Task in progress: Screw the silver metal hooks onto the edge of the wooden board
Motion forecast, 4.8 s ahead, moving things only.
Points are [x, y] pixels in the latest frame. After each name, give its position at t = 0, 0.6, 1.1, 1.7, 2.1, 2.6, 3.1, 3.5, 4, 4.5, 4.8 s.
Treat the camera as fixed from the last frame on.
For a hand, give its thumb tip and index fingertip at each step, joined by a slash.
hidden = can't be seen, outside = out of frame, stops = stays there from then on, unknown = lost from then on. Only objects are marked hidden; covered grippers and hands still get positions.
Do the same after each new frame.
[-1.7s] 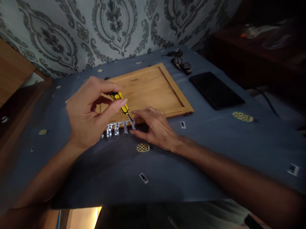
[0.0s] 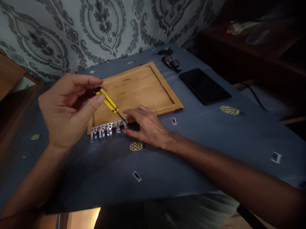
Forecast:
left hand: [106, 98]/[102, 80] [107, 98]/[103, 81] [107, 97]/[103, 79] [109, 98]/[105, 81] [108, 97]/[105, 82] [114, 100]/[106, 82] [111, 98]/[106, 84] [110, 98]/[106, 83] [111, 99]/[108, 83] stops

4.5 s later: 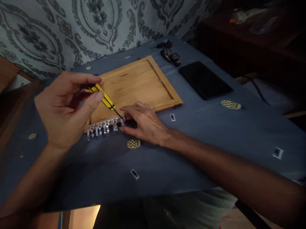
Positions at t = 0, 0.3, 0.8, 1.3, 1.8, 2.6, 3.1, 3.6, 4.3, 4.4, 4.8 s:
left hand: [103, 94]/[99, 76] [105, 95]/[98, 74] [106, 96]/[100, 77] [105, 97]/[100, 77] [106, 96]/[100, 76] [106, 96]/[103, 77] [106, 95]/[105, 78] [105, 93]/[104, 79] [106, 92]/[104, 78] [105, 93]/[105, 80] [109, 94]/[106, 81]

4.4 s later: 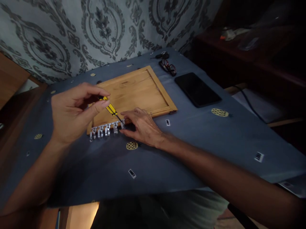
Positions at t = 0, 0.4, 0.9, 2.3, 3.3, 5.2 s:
yellow and black screwdriver: [110, 108] [110, 107] [111, 106] [120, 112] [121, 112] hidden
left hand: [109, 101]/[110, 92] [112, 102]/[110, 92] [112, 102]/[111, 92] [120, 78]/[125, 86] [123, 77]/[123, 82] unknown

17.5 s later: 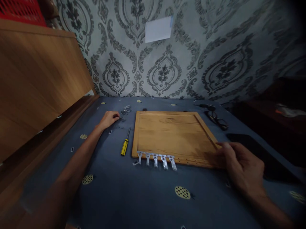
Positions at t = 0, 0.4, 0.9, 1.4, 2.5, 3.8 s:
silver metal hook: [122, 116] [121, 117] [143, 120] [191, 188] [189, 166] [186, 162]
right hand: [222, 145]/[219, 151] [221, 144]/[219, 151] [211, 151]/[208, 148] [196, 206]/[187, 197] [188, 171]/[184, 175] [185, 167]/[183, 173]

